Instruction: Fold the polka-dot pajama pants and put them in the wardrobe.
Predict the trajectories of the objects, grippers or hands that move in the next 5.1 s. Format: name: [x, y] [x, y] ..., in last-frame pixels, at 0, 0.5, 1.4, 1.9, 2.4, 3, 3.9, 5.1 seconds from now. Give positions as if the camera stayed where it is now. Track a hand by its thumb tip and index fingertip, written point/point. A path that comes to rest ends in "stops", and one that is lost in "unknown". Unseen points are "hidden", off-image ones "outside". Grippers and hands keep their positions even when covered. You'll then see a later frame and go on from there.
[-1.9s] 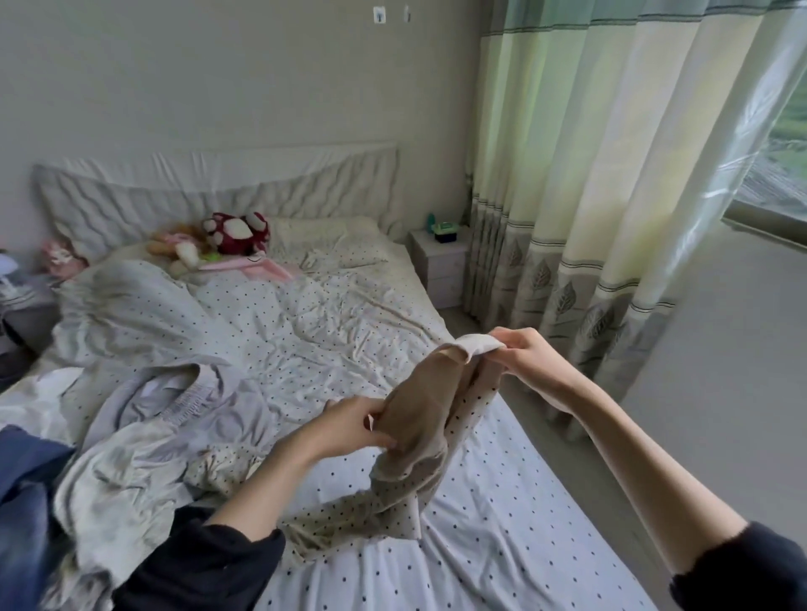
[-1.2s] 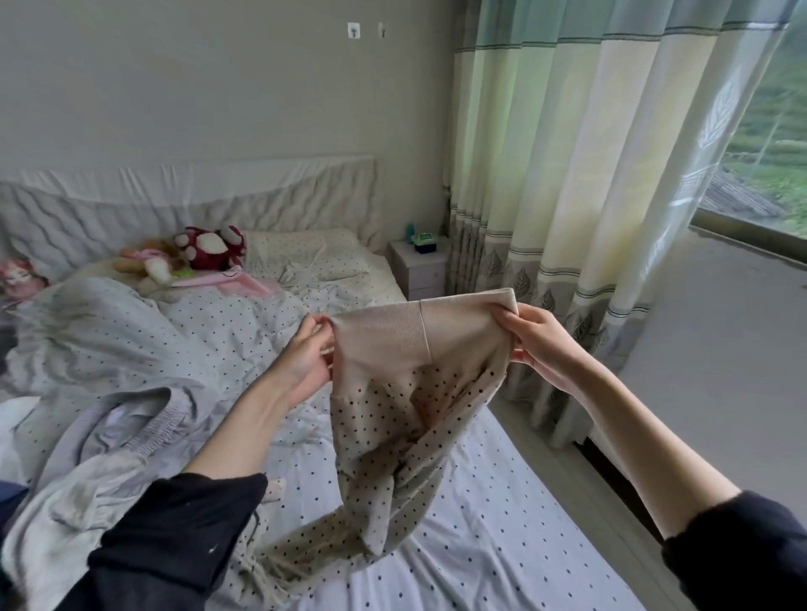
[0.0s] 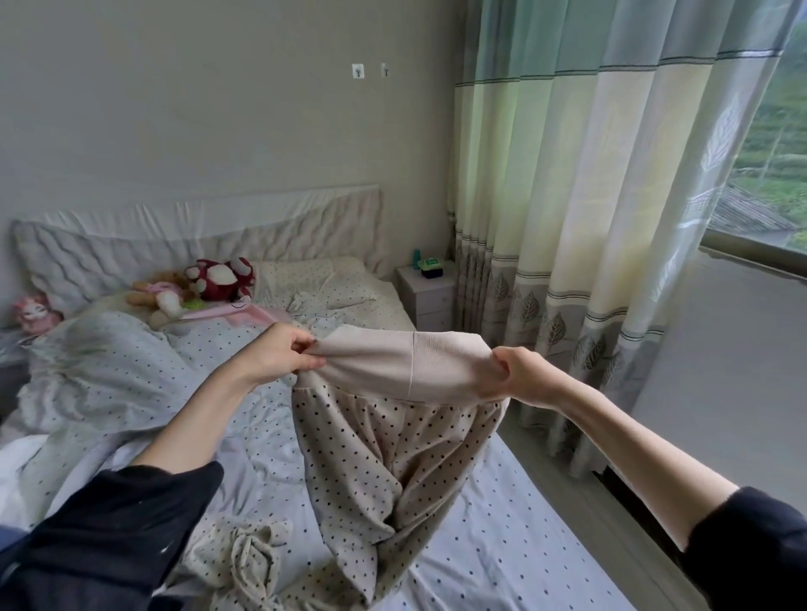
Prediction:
cream polka-dot pajama pants: [388, 472] [424, 389] [552, 281] [284, 515] [124, 601] outside outside [272, 584]
left hand: [323, 367]/[318, 369] [384, 268]/[385, 269] [441, 171]/[447, 159] [152, 399]/[162, 414] outside outside outside/[89, 587] [280, 519]/[274, 516]
right hand: [474, 397]/[504, 380] [543, 290]/[528, 292] [624, 165]/[606, 166] [219, 515]/[199, 534] outside outside [233, 582]/[233, 551] [356, 493]/[364, 494]

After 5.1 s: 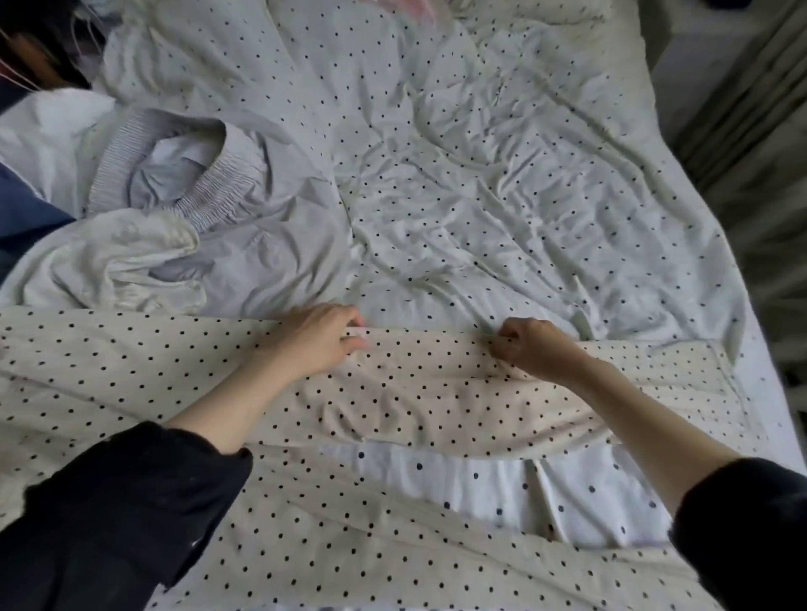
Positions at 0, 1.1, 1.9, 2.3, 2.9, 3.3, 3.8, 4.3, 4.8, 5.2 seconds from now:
cream polka-dot pajama pants: [340, 409] [405, 350] [478, 339] [478, 344] [398, 362] [361, 373] [337, 449] [395, 384] [426, 483] [505, 471]
left hand: [367, 335]/[360, 323] [382, 280]/[392, 261] [604, 389]/[628, 373] [618, 455]/[628, 417] [496, 554]/[505, 524] [497, 601]/[492, 586] outside [485, 465]/[474, 475] [533, 467]/[540, 445] [619, 437]/[609, 431]
right hand: [489, 343]/[500, 348] [547, 289]/[551, 287] [749, 338]/[744, 334] [740, 416]/[750, 410] outside/[608, 591] outside outside outside [746, 489]/[750, 483] outside

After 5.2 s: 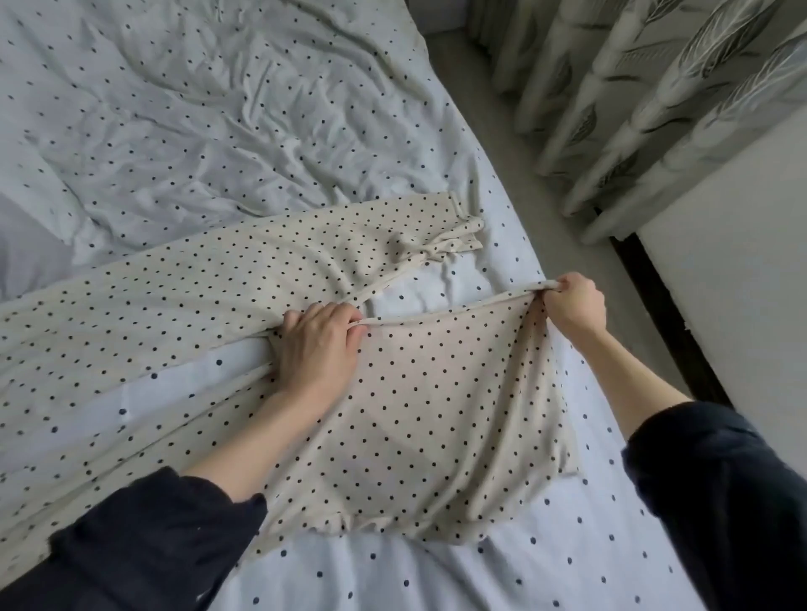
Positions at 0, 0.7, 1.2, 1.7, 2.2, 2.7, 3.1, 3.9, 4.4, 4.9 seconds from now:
cream polka-dot pajama pants: [265, 397] [280, 410] [290, 387] [314, 363] [314, 172] [293, 242] [228, 286] [106, 448] [79, 462] [79, 462]
left hand: [361, 324]/[354, 323] [421, 418]/[423, 372] [415, 364]/[420, 330] [340, 249]/[334, 249] [255, 104]/[256, 110] [360, 254]/[368, 252] [293, 335]/[299, 297] outside outside outside
right hand: [559, 295]/[551, 289] [558, 371]/[565, 407] [562, 327]/[578, 329] [440, 225]/[436, 215] [441, 93]/[433, 89] [495, 177]/[473, 169] [406, 286]/[405, 262] [135, 375]/[134, 343] [92, 415]/[114, 377] outside

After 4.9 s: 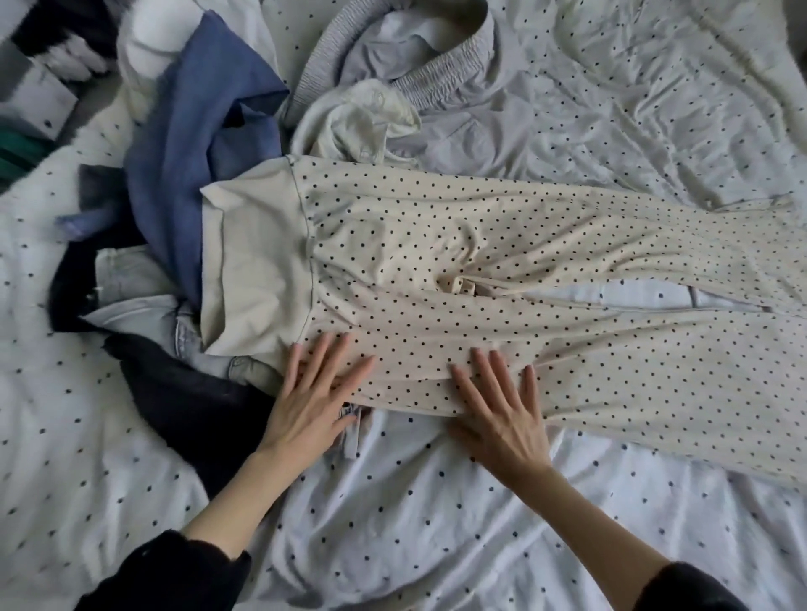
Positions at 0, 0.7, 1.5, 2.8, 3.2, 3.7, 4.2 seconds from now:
cream polka-dot pajama pants: [485, 312] [513, 303] [501, 256] [574, 258] [615, 271] [584, 273] [509, 253]
left hand: [353, 425]/[365, 353] [283, 339]/[295, 321] [328, 174]/[323, 176] [667, 261]/[687, 250] [650, 202]/[652, 198] [634, 185]/[619, 194] [676, 213]/[660, 206]
right hand: [458, 433]/[459, 367] [639, 378]/[630, 372] [630, 202]/[629, 206] outside outside [794, 208]/outside [720, 254]/[712, 234]

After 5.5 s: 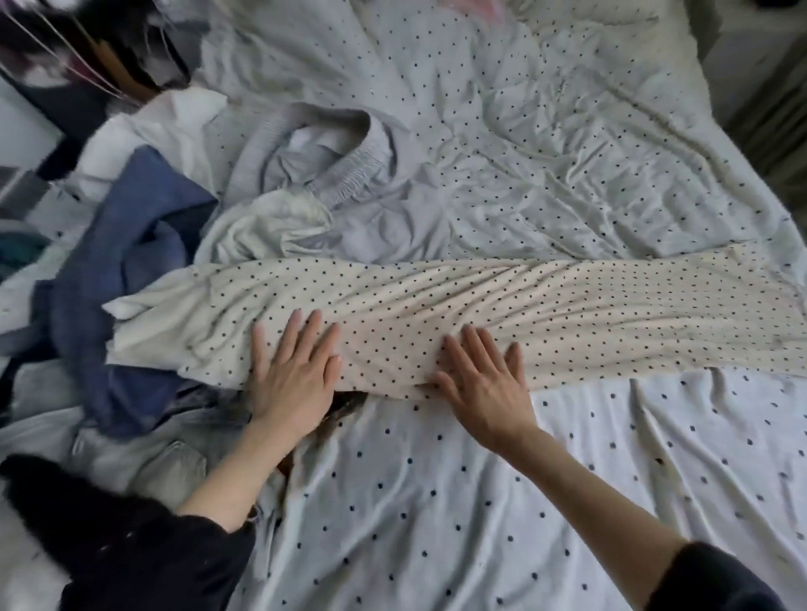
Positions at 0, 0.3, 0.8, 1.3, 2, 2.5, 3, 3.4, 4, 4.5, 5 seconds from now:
cream polka-dot pajama pants: [448, 317] [448, 317] [425, 335] [429, 330] [420, 328] [424, 331] [417, 332] [469, 330] [534, 332] [521, 332] [529, 332]
left hand: [335, 352]/[334, 313] [169, 342]/[155, 306] [125, 284]/[131, 312] [159, 325]/[147, 311] [104, 276]/[104, 275] [147, 307]/[136, 314] [110, 314]/[108, 317] [193, 226]/[194, 230] [343, 283]/[360, 280] [316, 307]/[303, 310] [284, 346]/[286, 321]
right hand: [436, 370]/[447, 329] [255, 361]/[263, 312] [169, 328]/[186, 281] [162, 330]/[190, 279] [181, 343]/[196, 296] [173, 327]/[196, 277] [189, 335]/[203, 291] [277, 289]/[283, 284] [416, 315]/[414, 322] [383, 329]/[390, 302] [353, 344]/[362, 316]

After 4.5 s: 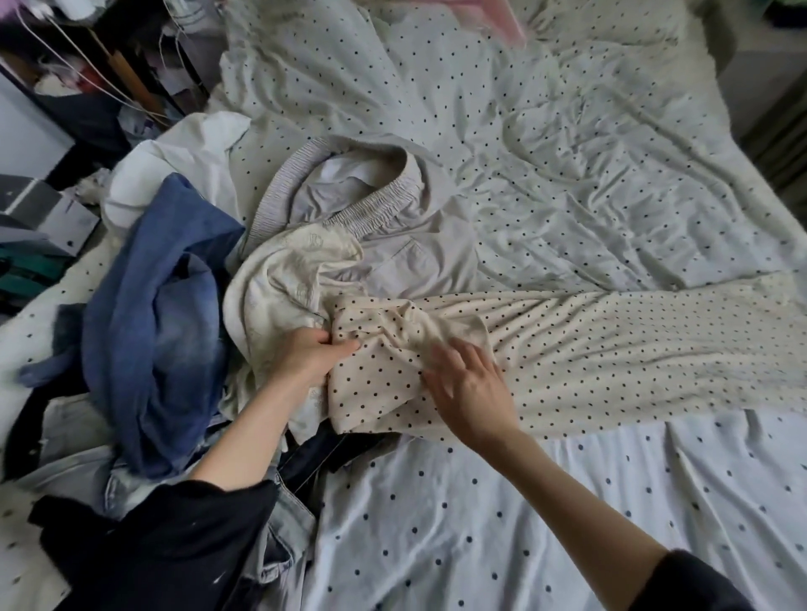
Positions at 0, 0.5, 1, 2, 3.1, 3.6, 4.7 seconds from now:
cream polka-dot pajama pants: [549, 359] [584, 386] [625, 427] [609, 392] [652, 460] [608, 415] [658, 474]
left hand: [360, 344]/[348, 349] [343, 397]/[343, 371] [405, 411]/[395, 365] [450, 448]/[448, 429] [587, 488]/[541, 430] [505, 465]/[478, 455] [644, 457]/[615, 405]
right hand: [428, 369]/[433, 340] [412, 396]/[413, 361] [474, 414]/[429, 411] [498, 446]/[503, 392] [662, 487]/[602, 465] [620, 465]/[600, 425] [693, 468]/[642, 462]

